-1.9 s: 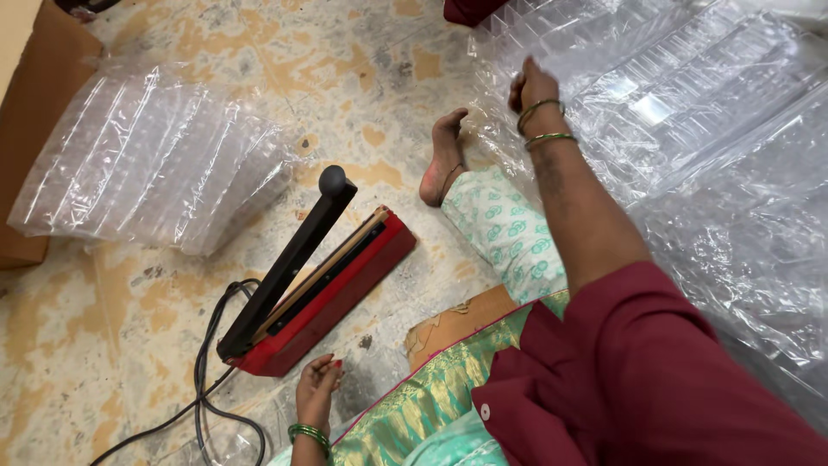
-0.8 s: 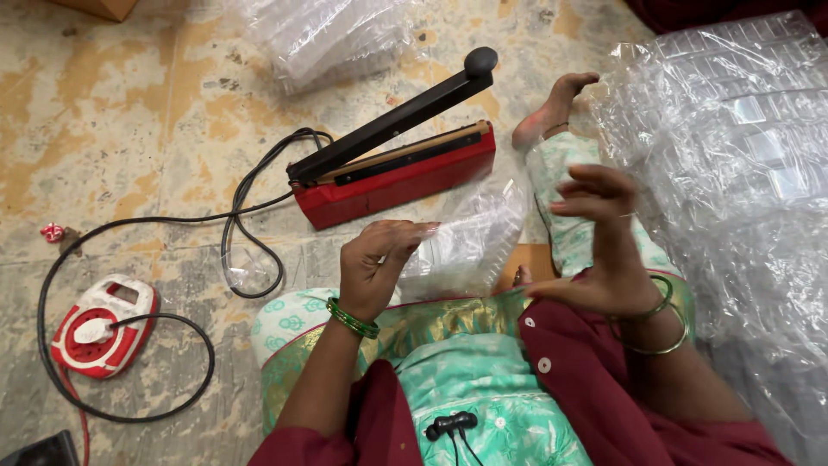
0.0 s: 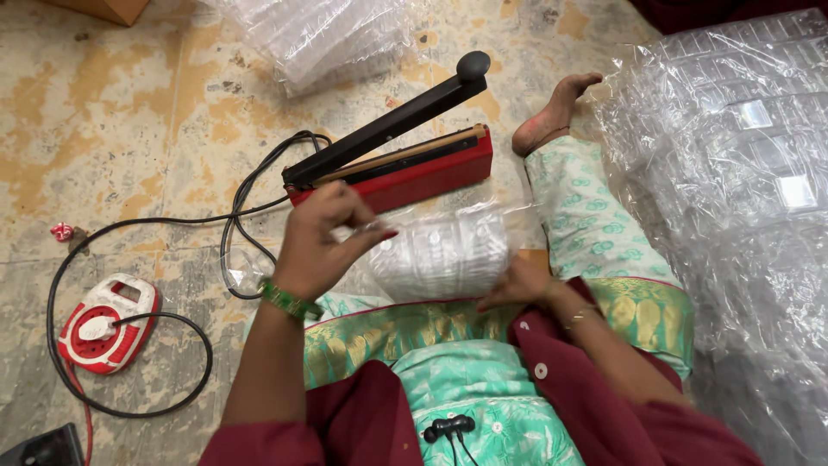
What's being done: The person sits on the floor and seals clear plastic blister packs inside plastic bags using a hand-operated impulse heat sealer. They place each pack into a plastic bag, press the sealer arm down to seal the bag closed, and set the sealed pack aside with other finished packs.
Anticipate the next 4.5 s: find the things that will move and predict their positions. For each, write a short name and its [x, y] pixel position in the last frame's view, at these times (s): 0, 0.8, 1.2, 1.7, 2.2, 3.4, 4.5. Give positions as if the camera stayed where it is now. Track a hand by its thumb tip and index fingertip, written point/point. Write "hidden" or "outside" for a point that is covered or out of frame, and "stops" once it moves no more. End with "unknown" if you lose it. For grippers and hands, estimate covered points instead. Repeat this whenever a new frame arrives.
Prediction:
red heat sealer with black arm: [388, 153] [388, 153] [388, 153] [388, 153] [396, 157] [389, 174] [375, 160]
clear blister pack in plastic bag: [437, 255] [513, 227] [436, 256] [419, 259] [424, 258] [433, 270] [443, 256]
left hand: [390, 237]/[373, 230] [460, 93]/[446, 92] [359, 148]/[354, 147] [350, 150]/[348, 151] [354, 150]/[351, 151] [366, 165]/[359, 166] [405, 250]/[364, 236]
right hand: [480, 301]/[476, 261] [548, 247]/[543, 227] [478, 263]/[464, 252] [466, 262]/[476, 254] [451, 63]/[470, 87] [470, 104]/[486, 123] [500, 135]/[512, 138]

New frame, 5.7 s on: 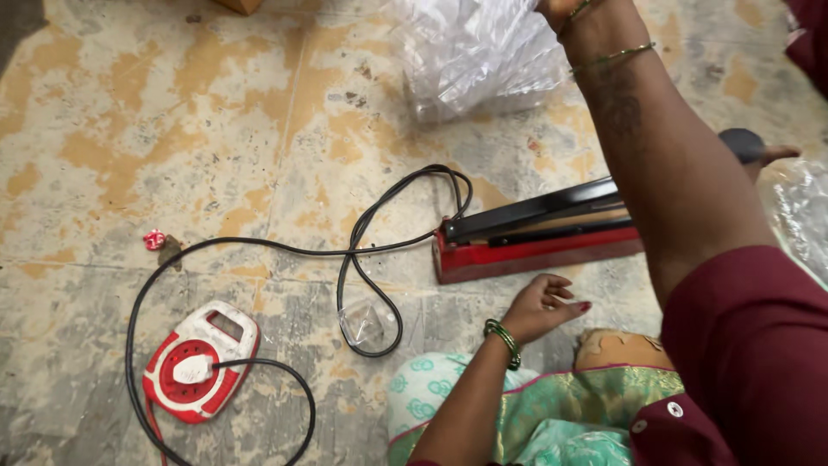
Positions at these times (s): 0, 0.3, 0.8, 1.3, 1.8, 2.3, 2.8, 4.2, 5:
clear blister pack in plastic bag: [485, 45] [564, 83] [507, 137] [498, 131] [505, 99] [506, 88] stops
clear blister pack in plastic bag: hidden hidden hidden hidden hidden hidden outside [719, 433] [749, 442]
left hand: [581, 310]/[565, 287] [593, 327]/[581, 301] [592, 315]/[573, 293] [602, 340]/[597, 314] [595, 354]/[588, 326] [535, 306]/[530, 291] [493, 300]/[486, 287] outside/[672, 419] [553, 398]/[538, 391]
right hand: outside [595, 57]/[573, 41] [527, 100]/[532, 135] [467, 136]/[493, 136] [483, 120]/[505, 110] [501, 108]/[498, 86] outside [751, 340]/[750, 329] outside

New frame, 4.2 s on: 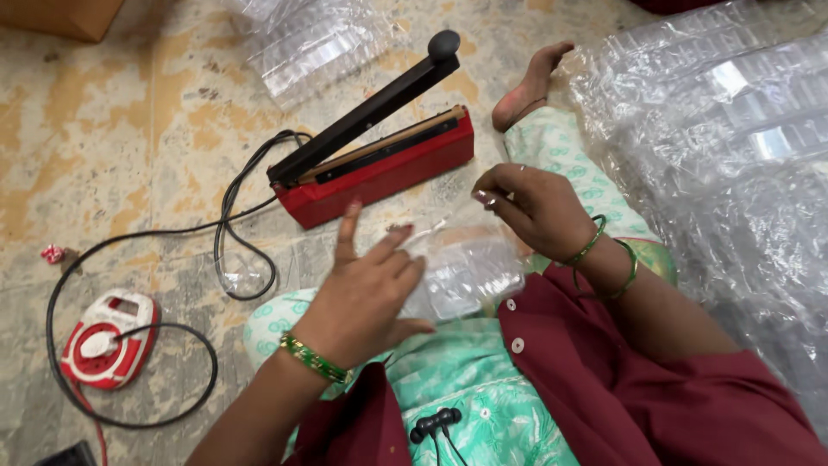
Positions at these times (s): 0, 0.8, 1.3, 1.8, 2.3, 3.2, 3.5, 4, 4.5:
red heat sealer with black arm: [375, 146] [375, 146] [375, 146] [375, 146] [375, 146] [375, 146] [380, 142] [387, 161] [383, 159]
clear blister pack in plastic bag: [466, 269] [411, 249] [411, 239] [471, 187] [469, 220] [427, 236] [427, 239] [436, 251] [436, 251]
left hand: [430, 324]/[421, 265] [316, 268]/[298, 264] [347, 245]/[321, 240] [409, 53]/[384, 49] [424, 89]/[403, 88] [351, 137]/[344, 137] [352, 144]/[347, 145] [360, 160]/[353, 163] [362, 160]/[353, 165]
right hand: [487, 195]/[485, 188] [505, 225]/[524, 207] [494, 265]/[497, 186] [513, 220]/[508, 192] [509, 196]/[498, 193] [494, 112]/[509, 98] [441, 46]/[452, 70] [464, 93]/[468, 108] [460, 94]/[470, 104]

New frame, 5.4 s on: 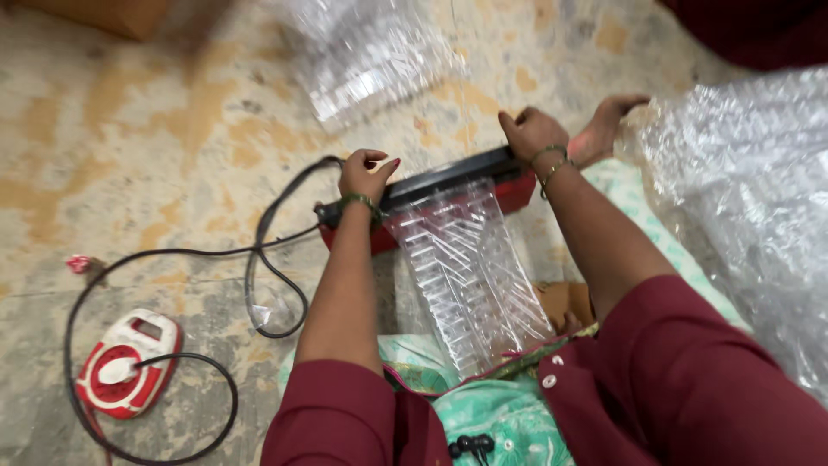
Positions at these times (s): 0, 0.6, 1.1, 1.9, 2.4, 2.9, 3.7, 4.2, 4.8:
clear blister pack in plastic bag: [468, 278] [476, 267] [418, 139] [372, 65] stops
clear blister pack in plastic bag: hidden hidden hidden hidden hidden outside [664, 282] [507, 304] [499, 287]
left hand: [398, 160]/[380, 158] [463, 286]/[439, 269] [369, 231]/[393, 219] [462, 296]/[477, 277] [412, 290]/[429, 275] [481, 249]/[482, 237] [618, 258]/[632, 241] [479, 284]/[465, 283] [456, 278]/[448, 275]
right hand: [498, 113]/[517, 121] [523, 289]/[515, 265] [497, 141]/[473, 146] [375, 80]/[390, 88] [598, 206]/[590, 187] [742, 210]/[753, 194] [724, 252]/[734, 245] [575, 321]/[594, 241] [531, 341]/[545, 251]

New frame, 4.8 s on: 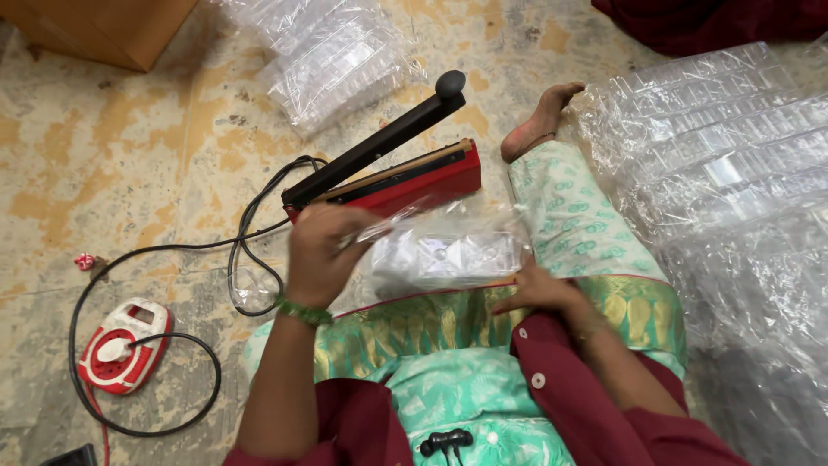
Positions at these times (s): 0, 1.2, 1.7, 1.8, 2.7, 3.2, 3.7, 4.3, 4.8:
red heat sealer with black arm: [384, 166] [384, 166] [384, 166] [384, 166] [401, 197] [402, 196] [399, 190] [394, 179] [378, 180]
clear blister pack in plastic bag: [446, 252] [451, 254] [436, 238] [436, 237] [443, 251] [441, 250] [442, 251] [437, 242] [436, 233]
left hand: [391, 232]/[383, 230] [365, 165]/[363, 164] [359, 159]/[359, 158] [361, 159]/[360, 159] [369, 179]/[361, 184] [369, 182]/[362, 189] [370, 180]/[364, 187] [375, 178]/[352, 160] [428, 262]/[403, 247]
right hand: [492, 311]/[499, 227] [487, 242]/[478, 237] [478, 242]/[487, 239] [479, 240]/[488, 238] [490, 149]/[497, 153] [477, 146]/[502, 154] [475, 144]/[501, 153] [460, 124]/[485, 124] [466, 234]/[485, 213]

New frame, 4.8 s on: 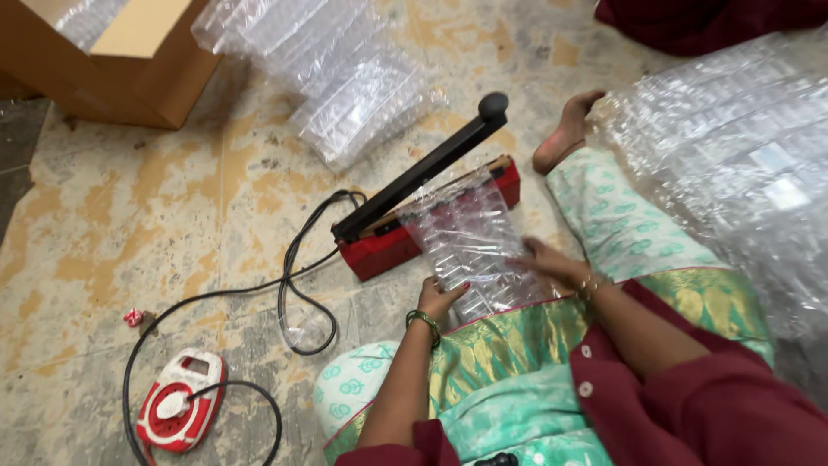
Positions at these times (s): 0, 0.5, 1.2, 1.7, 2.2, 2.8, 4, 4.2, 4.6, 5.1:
clear blister pack in plastic bag: [476, 252] [491, 242] [378, 82] [359, 103] [366, 104] stops
clear blister pack in plastic bag: hidden hidden hidden hidden hidden [778, 183] [507, 242] [507, 251] [484, 282] [478, 290]
left hand: [468, 283]/[438, 272] [476, 282]/[452, 254] [442, 253]/[470, 248] [471, 281]/[478, 261] [447, 281]/[452, 268] [470, 295]/[473, 282] [515, 285]/[489, 253] [448, 286]/[457, 266] [418, 260]/[432, 251] [407, 306]/[414, 297]
right hand: [505, 250]/[518, 228] [532, 273]/[521, 247] [397, 50]/[393, 60] [363, 104]/[385, 113] [627, 185]/[618, 173] [645, 185]/[673, 146] [586, 188]/[563, 178] [579, 201]/[558, 194] [583, 219]/[573, 229] [523, 290]/[511, 239]

